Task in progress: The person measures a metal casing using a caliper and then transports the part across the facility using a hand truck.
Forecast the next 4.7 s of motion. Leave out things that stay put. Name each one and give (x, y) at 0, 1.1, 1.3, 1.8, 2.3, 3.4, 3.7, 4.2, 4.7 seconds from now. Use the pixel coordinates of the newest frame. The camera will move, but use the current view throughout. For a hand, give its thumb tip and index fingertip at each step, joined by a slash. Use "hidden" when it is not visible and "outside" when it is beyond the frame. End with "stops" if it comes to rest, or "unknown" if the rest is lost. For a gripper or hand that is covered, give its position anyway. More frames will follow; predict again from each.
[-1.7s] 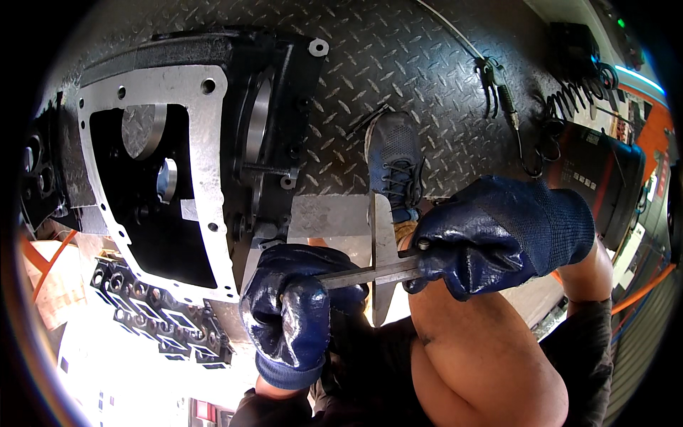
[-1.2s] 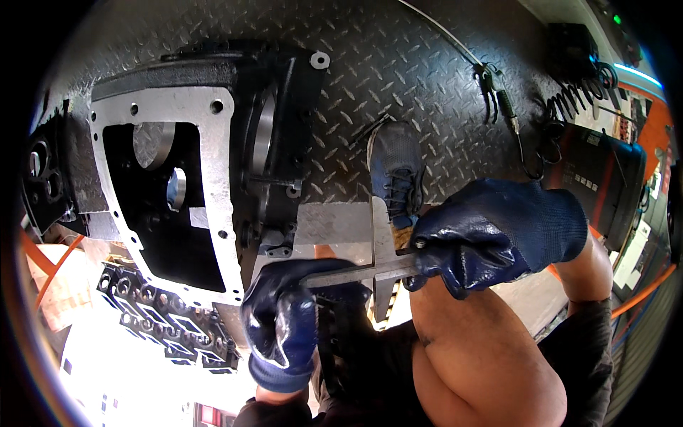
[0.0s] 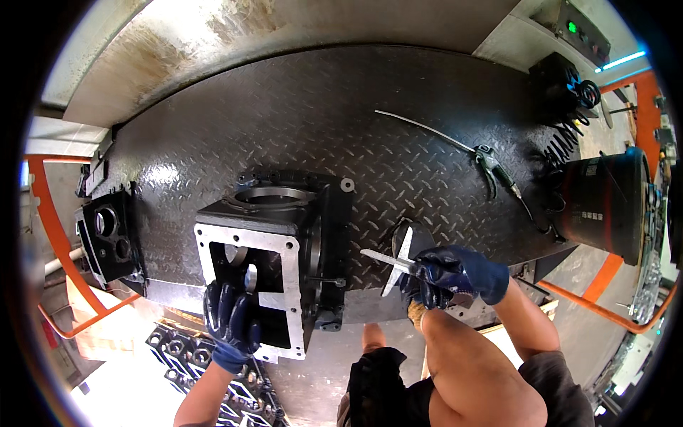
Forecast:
steel depth caliper: (402, 264) (345, 252) (346, 252) (346, 252) (346, 252) (346, 252) (346, 252) (346, 252) (385, 250)
short metal plug gauge: (327, 281) (327, 281) (327, 281) (329, 285) (421, 254) (260, 265) (275, 259) (284, 254) (284, 254)
left hand: (255, 322)/(243, 295) (252, 322)/(241, 295) (255, 321)/(245, 295) (255, 320)/(246, 294) (250, 323)/(242, 296) (257, 319)/(247, 292) (257, 317)/(249, 291) (258, 323)/(236, 298) (380, 319)/(378, 299)
right hand: (423, 284)/(409, 279) (362, 256)/(359, 240) (366, 253)/(364, 235) (338, 291)/(335, 275) (422, 251)/(421, 249) (310, 248)/(284, 230) (319, 252)/(303, 239) (383, 249)/(377, 230) (424, 257)/(413, 239)

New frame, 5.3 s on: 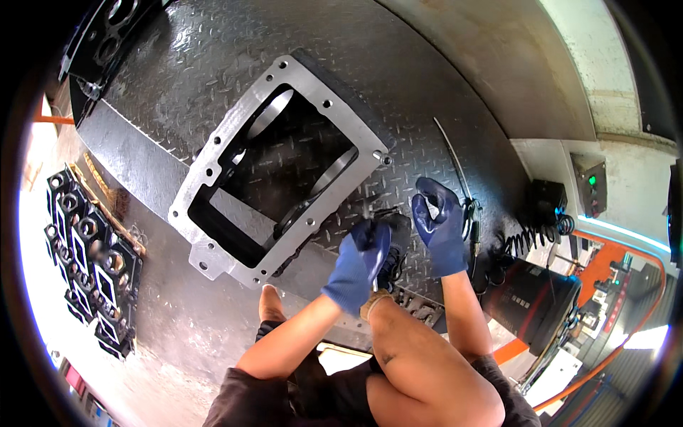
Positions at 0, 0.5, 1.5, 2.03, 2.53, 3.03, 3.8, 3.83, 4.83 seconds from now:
steel depth caliper: (368, 213) (380, 204) (416, 233) (337, 162) (341, 165) (347, 166) (354, 168) (353, 166) (352, 163)
left hand: (382, 239)/(382, 228) (345, 232)/(350, 218) (430, 253)/(446, 220) (377, 175)/(380, 121) (362, 132)/(370, 92) (382, 132)/(383, 92) (393, 160)/(387, 136) (392, 159)/(386, 136) (390, 168)/(385, 136)
right hand: (413, 203)/(422, 187) (391, 223)/(393, 210) (523, 249)/(510, 217) (472, 154)/(460, 125) (432, 159)/(417, 131) (445, 147)/(424, 128) stops

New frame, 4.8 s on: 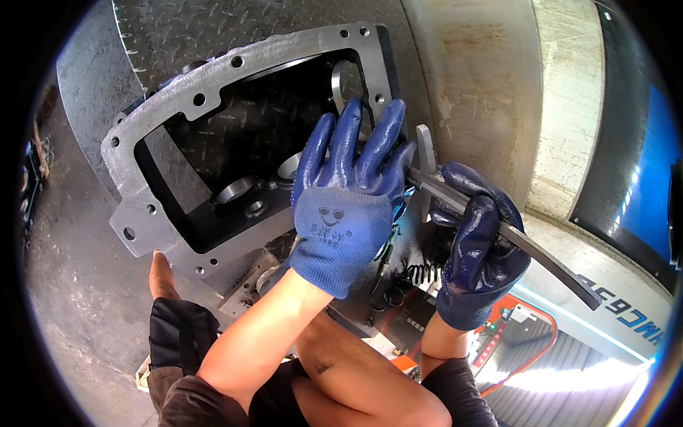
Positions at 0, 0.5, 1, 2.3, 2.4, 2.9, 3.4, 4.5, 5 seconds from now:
steel depth caliper: (429, 184) (489, 209) (452, 231) (462, 240) (452, 237) (464, 247) (447, 251) (424, 261) (423, 255)
short metal plug gauge: hidden hidden (400, 184) (410, 188) (401, 184) (372, 174) (383, 163) hidden hidden
left hand: (387, 183)/(398, 152) (378, 181)/(402, 130) (370, 179)/(411, 141) (378, 182)/(406, 154) (375, 179)/(401, 151) (357, 163)/(375, 148) (370, 161)/(381, 149) (364, 169)/(387, 154) (386, 179)/(398, 159)
right hand: (485, 201)/(466, 175) (557, 230)/(529, 200) (532, 267)/(508, 237) (515, 267)/(517, 253) (512, 267)/(514, 252) (509, 286)/(511, 262) (476, 277)/(470, 262) (443, 275)/(455, 263) (460, 271)/(455, 258)

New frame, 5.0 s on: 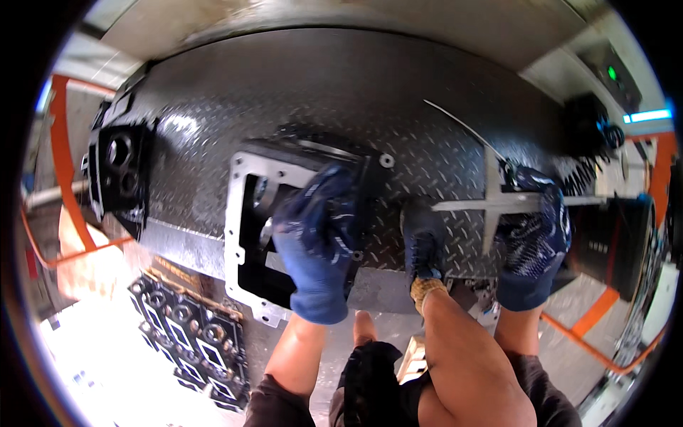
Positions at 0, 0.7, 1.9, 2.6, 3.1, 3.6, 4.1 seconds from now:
steel depth caliper: (493, 203) (467, 203) (482, 201) stops
slim dark thread gauge rod: hidden hidden hidden hidden (414, 206) (421, 239) (401, 234)
left hand: (346, 203)/(342, 180) (340, 277)/(341, 256) (419, 232)/(411, 220) (401, 204)/(390, 205) (411, 224)/(418, 217) (425, 259)/(426, 259) (392, 257)/(393, 245)
right hand: (539, 194)/(525, 181) (497, 207)/(483, 199) (510, 254)/(507, 254) (483, 220)/(499, 199) (429, 217)/(422, 196) (431, 243)/(421, 231) (433, 226)/(420, 211)

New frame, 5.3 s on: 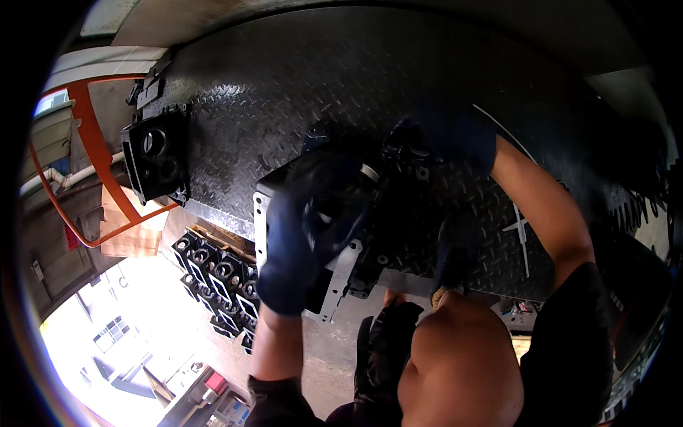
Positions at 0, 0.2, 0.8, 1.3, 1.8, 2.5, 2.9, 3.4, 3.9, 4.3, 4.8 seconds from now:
left hand: (365, 201)/(347, 159) (370, 189)/(374, 161) (381, 183)/(374, 164) (392, 190)/(387, 161) (383, 188)/(372, 163) (381, 176)/(368, 157) (313, 152)/(308, 121) (271, 206)/(264, 187) (277, 195)/(266, 183) (278, 194)/(270, 184) (279, 193)/(270, 179)
right hand: (412, 136)/(394, 133) (407, 144)/(393, 141) (397, 149)/(392, 150) (402, 151)/(388, 147) (402, 143)/(384, 140) (402, 150)/(392, 139) (403, 149)/(395, 150) (394, 182)/(392, 178) (419, 166)/(418, 163) (412, 172)/(403, 167) (429, 164)/(418, 161)

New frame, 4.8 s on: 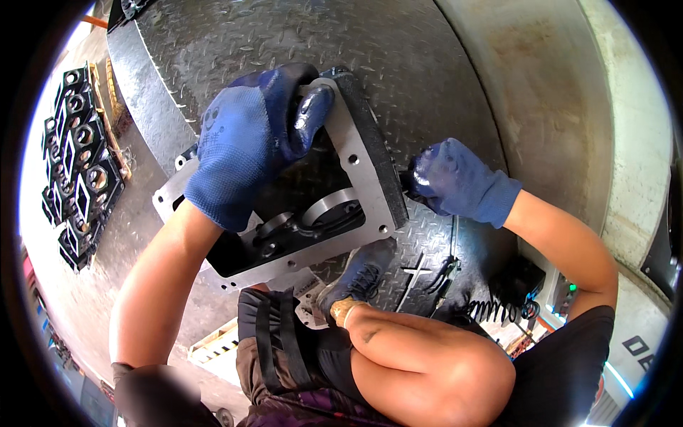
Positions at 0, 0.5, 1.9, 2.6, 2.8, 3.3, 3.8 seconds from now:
right hand: (428, 192)/(421, 183) (426, 194)/(423, 185) (424, 187)/(420, 172) (425, 171)/(426, 188) (422, 183)/(423, 176) (423, 180)/(418, 176) (421, 167)/(425, 184)

